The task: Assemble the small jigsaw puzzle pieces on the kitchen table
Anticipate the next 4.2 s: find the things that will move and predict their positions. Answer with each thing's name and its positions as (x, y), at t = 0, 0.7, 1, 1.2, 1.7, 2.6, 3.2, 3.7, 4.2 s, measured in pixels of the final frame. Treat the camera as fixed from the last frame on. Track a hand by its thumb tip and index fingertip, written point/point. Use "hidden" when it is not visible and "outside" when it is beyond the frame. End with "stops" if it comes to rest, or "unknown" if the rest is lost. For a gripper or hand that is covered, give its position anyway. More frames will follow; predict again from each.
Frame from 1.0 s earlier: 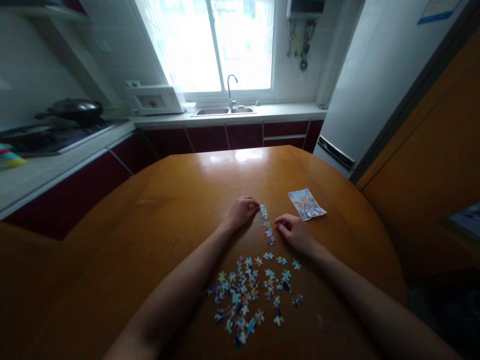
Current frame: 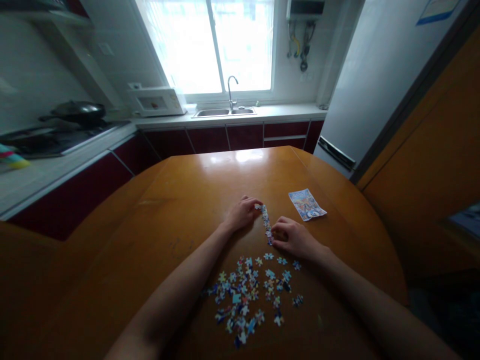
right hand: (274, 241)/(272, 236) (274, 240)/(274, 238) (273, 240)/(274, 239) (273, 240)/(275, 239) (272, 240)/(274, 240) (279, 226)/(279, 232) (280, 230)/(277, 233) stops

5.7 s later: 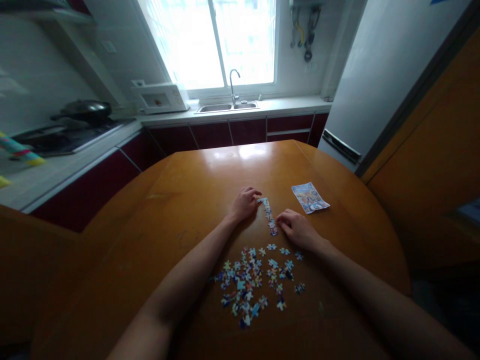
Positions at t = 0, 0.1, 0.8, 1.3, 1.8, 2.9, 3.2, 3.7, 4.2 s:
small multicolored jigsaw piece: hidden hidden hidden hidden hidden hidden (237, 268) (235, 266) (270, 200)
left hand: (255, 198)/(261, 196) (253, 198)/(261, 195) (254, 197)/(260, 195) (253, 198)/(261, 194) (254, 198)/(262, 194) (241, 188)/(243, 184) (241, 189)/(243, 184) (241, 188)/(244, 185) (259, 195)/(260, 192)
right hand: (280, 223)/(277, 225) (280, 223)/(277, 226) (281, 227)/(279, 229) (281, 226)/(278, 229) (268, 238)/(265, 239) (258, 251)/(253, 253) (235, 273)/(236, 275) (237, 266)/(235, 270) (270, 201)/(270, 200)

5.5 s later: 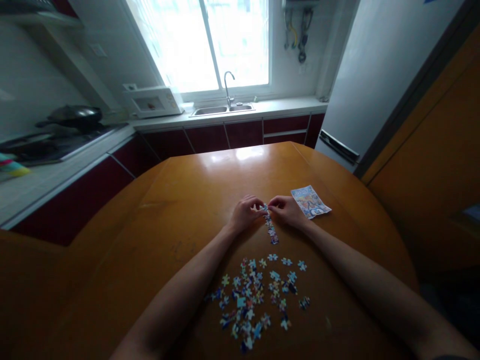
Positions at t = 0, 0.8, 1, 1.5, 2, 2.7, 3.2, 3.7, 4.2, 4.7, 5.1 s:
left hand: (268, 213)/(262, 209) (259, 211)/(258, 209) (261, 212)/(260, 211) (262, 213)/(262, 211) (261, 211)/(261, 211) (253, 207)/(259, 211) (251, 206)/(260, 208) (255, 207)/(260, 210) stops
right hand: (269, 207)/(269, 208) (272, 204)/(269, 205) (271, 207)/(266, 208) (270, 209)/(264, 211) (269, 209)/(264, 211) (269, 209)/(264, 211) (269, 209)/(262, 208) (264, 212)/(260, 211) stops

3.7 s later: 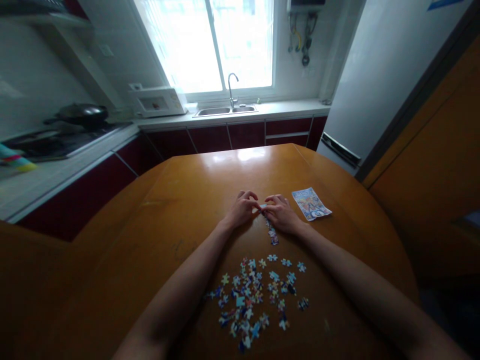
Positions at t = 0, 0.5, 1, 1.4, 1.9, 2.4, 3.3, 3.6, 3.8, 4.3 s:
right hand: (265, 212)/(260, 212) (266, 212)/(261, 212) (270, 212)/(260, 212) (270, 213)/(259, 211) (267, 211)/(261, 210) (272, 206)/(266, 209) stops

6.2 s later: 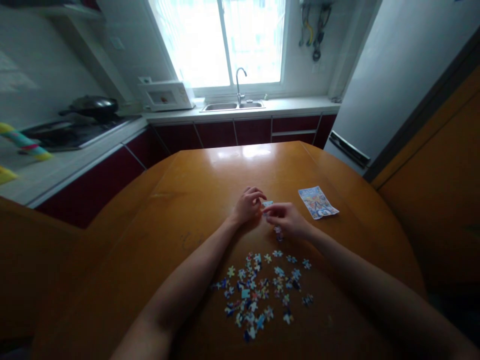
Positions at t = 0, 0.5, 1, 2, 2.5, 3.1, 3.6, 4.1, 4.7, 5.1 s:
small blue and white jigsaw piece: (263, 211) (275, 201) (276, 202) (269, 199) (266, 204) stops
left hand: (259, 199)/(266, 202) (277, 210)/(274, 203) (274, 205)/(273, 203) (269, 204)/(270, 201) (268, 209)/(268, 209) (268, 209)/(268, 211) (267, 210)/(269, 213) (268, 212)/(271, 213) (259, 204)/(266, 211) (263, 203)/(268, 203)
right hand: (268, 222)/(264, 216) (278, 202)/(278, 204) (284, 198)/(280, 204) (280, 201)/(279, 206) (280, 202)/(279, 207) (278, 203)/(278, 208) (278, 203)/(277, 208) (278, 204)/(276, 207) (276, 210)/(269, 212) (275, 210)/(268, 212)

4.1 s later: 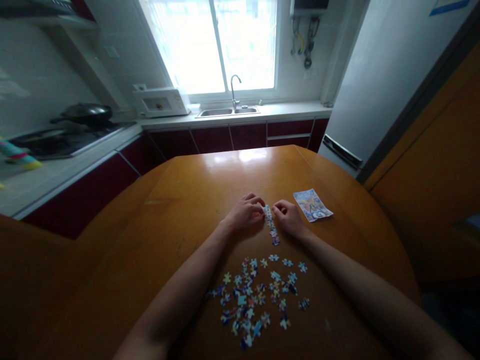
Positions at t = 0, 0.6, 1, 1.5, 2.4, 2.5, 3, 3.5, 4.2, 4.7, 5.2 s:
left hand: (264, 216)/(267, 217) (255, 209)/(262, 215) (259, 208)/(264, 207) (263, 212)/(266, 210) (260, 207)/(266, 207) (258, 208)/(265, 209) (257, 209)/(264, 215) (257, 209)/(262, 214) (255, 209)/(262, 214) (255, 210)/(262, 214) (255, 208)/(264, 209)
right hand: (274, 208)/(272, 211) (272, 214)/(265, 216) (271, 214)/(264, 216) (275, 211)/(268, 213) (277, 208)/(270, 208) (279, 206)/(272, 206) (275, 212)/(265, 214) (275, 214)/(264, 216) (273, 214)/(264, 216) (283, 208)/(275, 206) (280, 208)/(273, 208)

